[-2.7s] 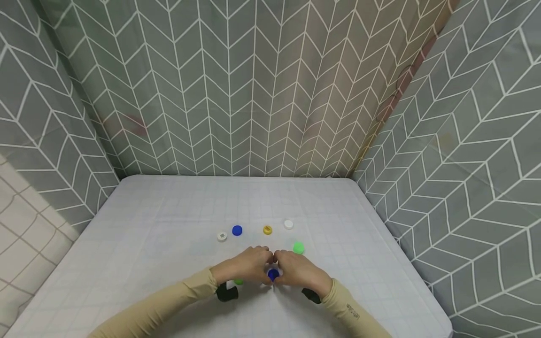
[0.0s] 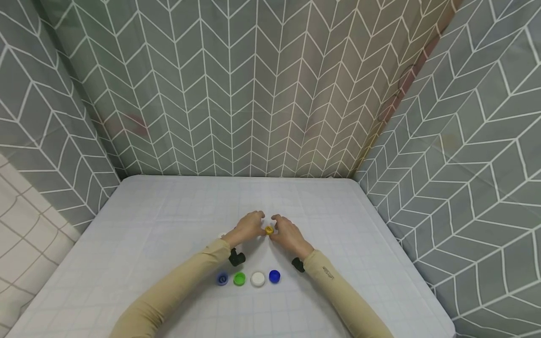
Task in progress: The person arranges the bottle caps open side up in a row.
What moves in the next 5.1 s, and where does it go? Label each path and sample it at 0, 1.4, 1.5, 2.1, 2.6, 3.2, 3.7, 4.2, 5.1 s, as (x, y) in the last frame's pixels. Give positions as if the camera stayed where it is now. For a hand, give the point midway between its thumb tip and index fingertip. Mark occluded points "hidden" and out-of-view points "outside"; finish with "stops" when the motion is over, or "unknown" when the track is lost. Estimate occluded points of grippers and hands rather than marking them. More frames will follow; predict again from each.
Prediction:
yellow bottle cap: (269, 230) (269, 230) (269, 230) (269, 230) (269, 240) (274, 241) (278, 236) (278, 237) (283, 248)
left hand: (263, 228) (266, 235) (266, 235) (266, 236) (266, 246) (271, 246) (276, 242) (275, 241) (282, 255)
right hand: (270, 230) (268, 235) (268, 235) (268, 235) (268, 245) (274, 244) (278, 241) (276, 240) (284, 253)

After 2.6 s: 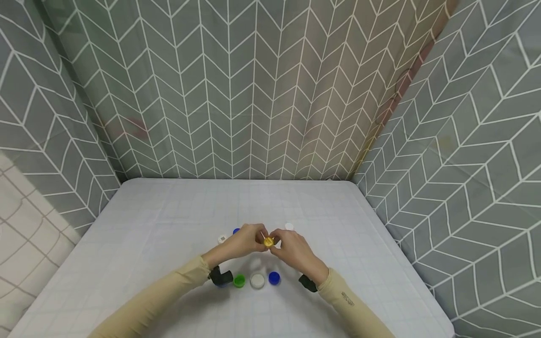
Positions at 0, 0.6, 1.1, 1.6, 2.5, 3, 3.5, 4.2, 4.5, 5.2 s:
yellow bottle cap: (269, 241) (274, 241) (278, 237) (277, 238) (283, 249) (292, 269) (289, 276) stops
left hand: (266, 247) (271, 247) (276, 243) (275, 242) (281, 255) (289, 275) (287, 281) (287, 283) (283, 277) (276, 263)
right hand: (268, 246) (273, 245) (278, 241) (276, 241) (284, 254) (293, 274) (290, 280) (288, 281) (284, 276) (280, 262)

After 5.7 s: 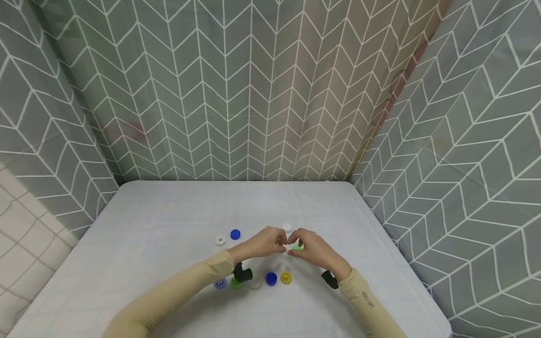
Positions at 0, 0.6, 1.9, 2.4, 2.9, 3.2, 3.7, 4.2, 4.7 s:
light green bottle cap: (297, 247) (297, 247) (294, 247) (289, 244) (285, 242) stops
left hand: (284, 252) (291, 250) (292, 253) (287, 251) (283, 249) (283, 248) (285, 242) (286, 241) (288, 246)
right hand: (288, 251) (300, 247) (294, 254) (289, 249) (285, 247) (285, 246) (287, 242) stops

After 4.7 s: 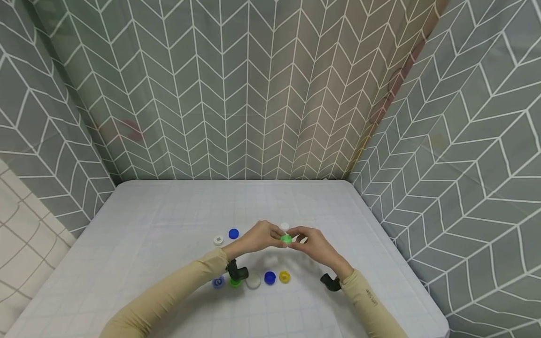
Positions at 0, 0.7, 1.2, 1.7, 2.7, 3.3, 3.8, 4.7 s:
light green bottle cap: (286, 238) (294, 248) (300, 260) (301, 270) (299, 272) (298, 276) stops
left hand: (286, 245) (294, 255) (297, 267) (298, 279) (298, 279) (289, 269) (268, 259) (223, 245)
right hand: (286, 241) (295, 254) (300, 267) (301, 276) (298, 277) (288, 266) (266, 257) (223, 247)

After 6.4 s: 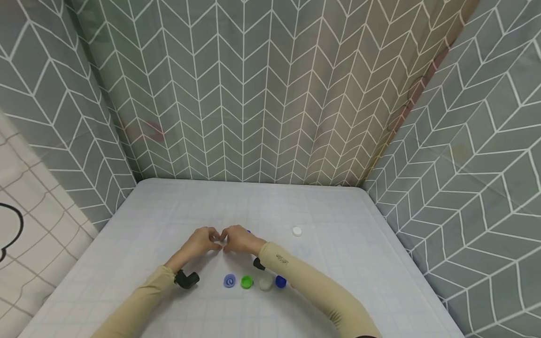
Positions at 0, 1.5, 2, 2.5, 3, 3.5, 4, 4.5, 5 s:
small white bottle cap with inner ring: hidden (229, 241) (231, 238) (240, 236) (249, 231) (259, 231) (263, 237) stops
left hand: (217, 247) (225, 246) (228, 244) (236, 240) (247, 239) (254, 235) (260, 239) (260, 240) (261, 245)
right hand: (219, 247) (228, 245) (231, 241) (239, 239) (248, 237) (256, 235) (262, 240) (262, 241) (264, 244)

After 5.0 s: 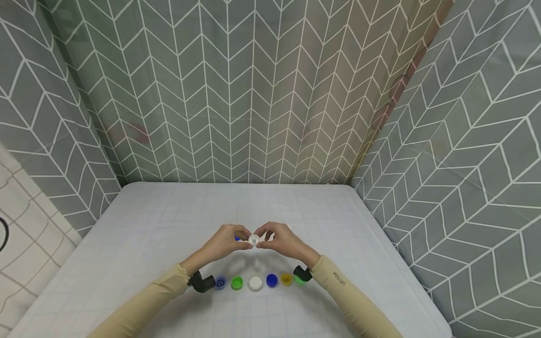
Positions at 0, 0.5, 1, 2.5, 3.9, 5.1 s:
small white bottle cap with inner ring: (254, 239) (268, 239) (285, 245) (316, 275) stops
left hand: (250, 245) (264, 246) (281, 250) (313, 281) (309, 278) (245, 236)
right hand: (253, 244) (267, 243) (285, 249) (319, 279) (307, 269) (253, 242)

